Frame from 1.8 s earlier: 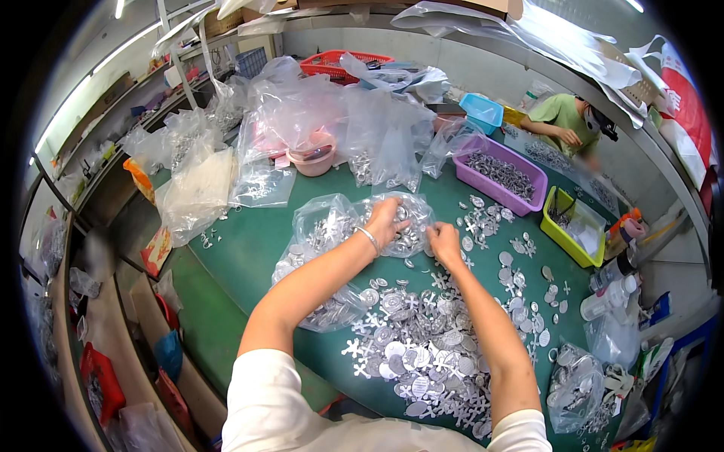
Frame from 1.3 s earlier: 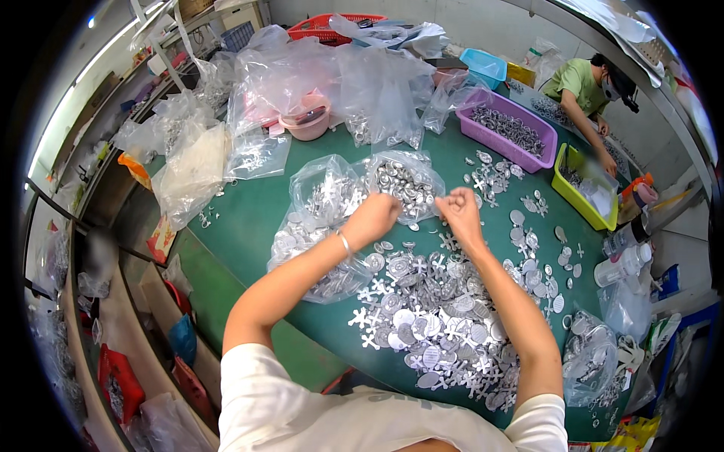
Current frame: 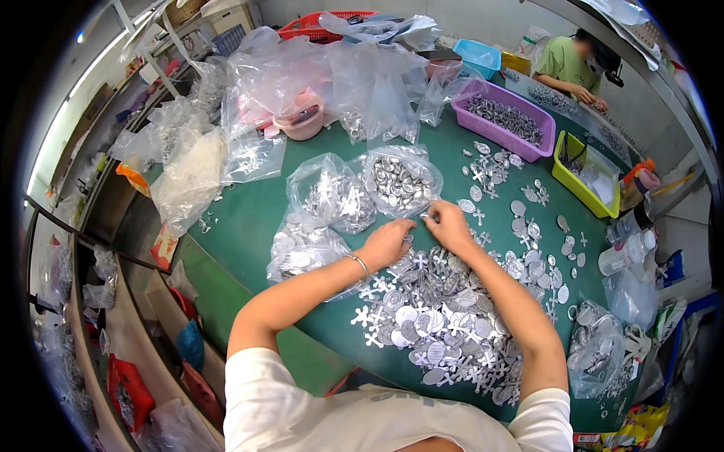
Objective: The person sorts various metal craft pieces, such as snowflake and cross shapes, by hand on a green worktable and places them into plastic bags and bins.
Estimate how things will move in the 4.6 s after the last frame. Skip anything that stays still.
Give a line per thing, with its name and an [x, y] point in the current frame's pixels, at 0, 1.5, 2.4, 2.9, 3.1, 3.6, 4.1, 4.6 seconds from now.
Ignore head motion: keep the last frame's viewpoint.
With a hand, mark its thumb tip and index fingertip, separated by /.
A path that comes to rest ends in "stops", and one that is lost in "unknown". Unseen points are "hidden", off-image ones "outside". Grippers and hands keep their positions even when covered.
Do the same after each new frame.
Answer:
handful of small silver medals: hidden [393, 248] [396, 321] [392, 332] [393, 338] [397, 343] [399, 350] [390, 340]
left hand: [408, 246]/[409, 232] [389, 253]/[391, 243] [402, 298]/[410, 306] [404, 313]/[411, 320] [405, 317]/[399, 337] [410, 327]/[425, 325] [408, 324]/[427, 332] [394, 313]/[408, 310]
right hand: [427, 220]/[431, 218] [459, 215]/[450, 220] [431, 271]/[424, 266] [431, 269]/[429, 264] [429, 269]/[432, 267] [454, 220]/[443, 218] [425, 251]/[428, 242] [393, 252]/[386, 240]

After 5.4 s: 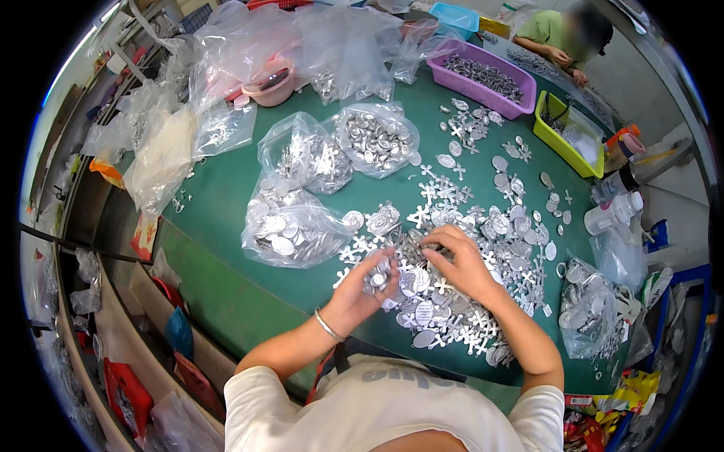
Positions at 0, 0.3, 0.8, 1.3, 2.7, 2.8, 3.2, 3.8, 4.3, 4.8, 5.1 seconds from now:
handful of small silver medals: [378, 277] [361, 153] hidden hidden hidden hidden hidden hidden hidden hidden hidden
small metal ring: hidden hidden hidden hidden hidden [581, 358] [592, 378] [598, 375] stops
left hand: [376, 254]/[389, 251] [361, 133]/[364, 135] [384, 114]/[380, 100] [385, 152]/[390, 143] [376, 249]/[380, 232] [376, 244]/[382, 224] [391, 254]/[399, 229] [389, 255]/[398, 231] [386, 254]/[394, 230] [397, 259]/[400, 236] [456, 206]/[463, 186]
right hand: [426, 258]/[426, 246] [451, 260]/[452, 249] [411, 253]/[410, 243] [382, 243]/[375, 241] [554, 335]/[556, 328] [578, 355]/[579, 350] [589, 377]/[592, 375] [589, 375]/[594, 371] [582, 369]/[585, 365] [566, 365]/[565, 361] [544, 249]/[548, 236]

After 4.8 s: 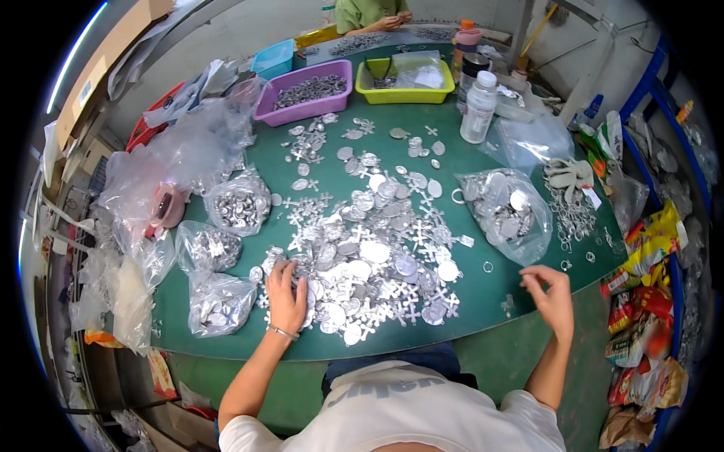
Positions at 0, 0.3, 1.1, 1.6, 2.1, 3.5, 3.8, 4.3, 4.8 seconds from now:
handful of small silver medals: hidden hidden hidden hidden [354, 169] hidden [313, 131] [292, 138] [292, 145]
handful of shiny oval medals: hidden hidden [438, 150] [437, 152] [436, 155] hidden [339, 130] [337, 134] [334, 140]
left hand: [302, 282]/[294, 263] [330, 211]/[325, 193] [375, 180]/[387, 176] [373, 178]/[378, 171] [354, 163]/[358, 160] [323, 135]/[323, 130] [318, 131]/[314, 127] [291, 123]/[295, 124] [304, 146]/[301, 145]
right hand: [528, 277]/[524, 274] [427, 192]/[423, 178] [441, 144]/[441, 140] [441, 164]/[448, 157] [435, 138]/[431, 151] [352, 120]/[342, 116] [350, 132]/[342, 132] [327, 135]/[326, 127] [318, 147]/[325, 147]

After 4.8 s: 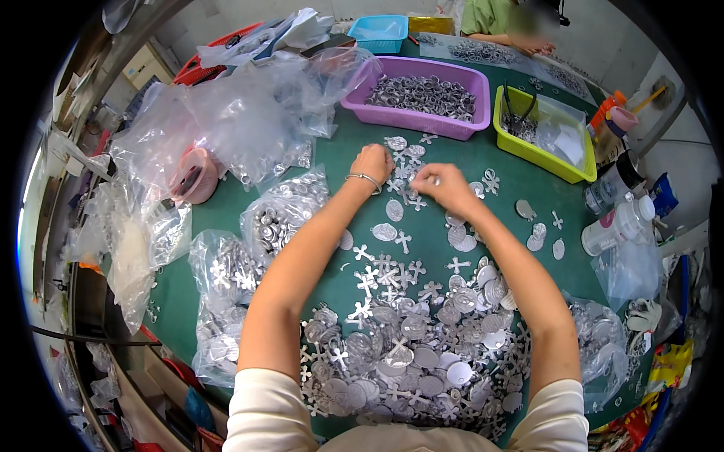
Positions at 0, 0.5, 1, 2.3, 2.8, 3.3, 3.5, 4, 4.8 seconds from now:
handful of small silver medals: [378, 160] [376, 170] hidden [360, 164] [381, 160] [401, 244] [364, 267] [280, 210] hidden
handful of shiny oval medals: [436, 178] [432, 187] hidden [412, 185] [442, 177] [418, 209] [358, 226] hidden hidden
left hand: [390, 164]/[387, 160] [391, 158]/[390, 163] [382, 182]/[385, 168] [364, 148]/[369, 157] [382, 158]/[382, 154] [399, 224]/[413, 227] [350, 244]/[367, 240] [277, 215]/[280, 203] [284, 229]/[282, 203]
right hand: [416, 182]/[421, 182] [429, 181]/[431, 191] [413, 180]/[417, 168] [409, 187]/[408, 181] [435, 158]/[426, 167] [412, 182]/[409, 185] [325, 228]/[331, 225] [284, 218]/[284, 205] [602, 408]/[604, 400]

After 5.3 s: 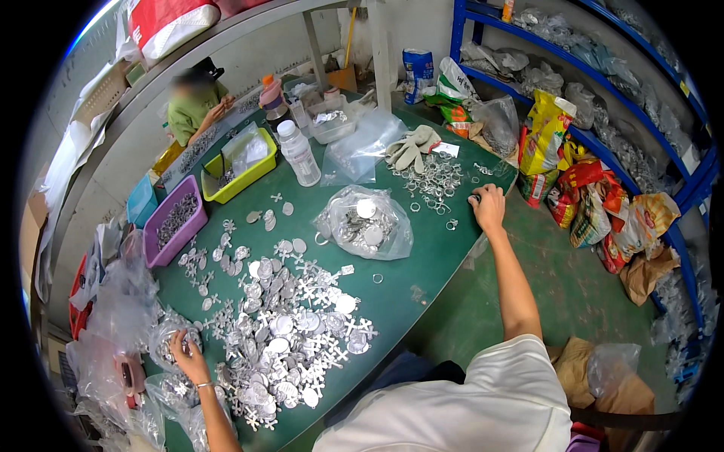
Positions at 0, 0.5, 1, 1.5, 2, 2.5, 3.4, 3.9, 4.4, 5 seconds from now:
left hand: [188, 342]/[182, 331] [195, 357]/[190, 347] [188, 299]/[185, 291] [191, 276]/[192, 271] [314, 350]/[327, 345] [301, 392]/[297, 384] [260, 367]/[241, 351] [291, 366]/[282, 355] [303, 385]/[291, 377] [297, 367]/[281, 358]
right hand: [474, 199]/[477, 191] [481, 194]/[480, 190] [497, 187]/[491, 182] [509, 198]/[502, 192] [342, 348]/[329, 340] [332, 376]/[306, 364] [278, 303]/[262, 289] [316, 347]/[307, 344] [330, 341]/[322, 338] [308, 332]/[285, 308]

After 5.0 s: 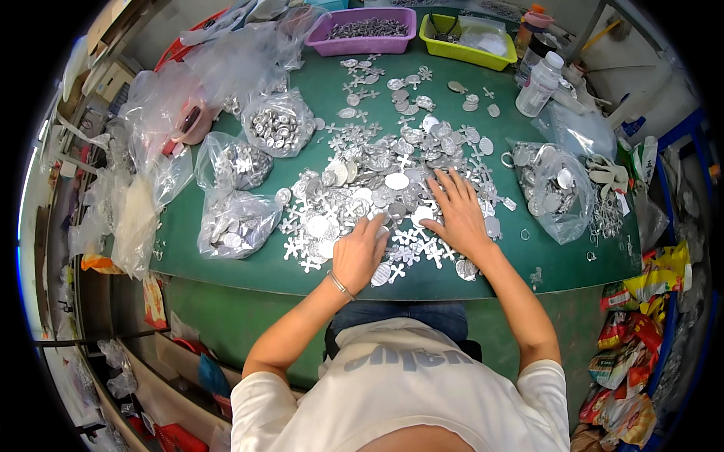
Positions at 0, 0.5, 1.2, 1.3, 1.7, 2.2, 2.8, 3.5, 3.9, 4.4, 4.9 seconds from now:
few small silver metal pieces: hidden hidden hidden hidden hidden [445, 188] hidden hidden hidden [387, 196] [408, 182]
left hand: [390, 238]/[384, 217] [413, 201]/[402, 175] [386, 170]/[376, 151] [388, 194]/[376, 178] [403, 219]/[396, 200] [370, 242]/[361, 223] [325, 240]/[310, 228] [329, 256]/[320, 244] [307, 239]/[306, 239] [325, 222]/[313, 207] [336, 182]/[321, 168]
right hand: [427, 218]/[432, 181] [464, 173]/[476, 148] [425, 198]/[432, 186] [427, 197]/[432, 187] [433, 195]/[435, 187] [449, 181]/[440, 180] [369, 210]/[368, 199] [359, 231]/[356, 230] [348, 229]/[354, 222] [390, 179]/[386, 191] [407, 176]/[397, 176]

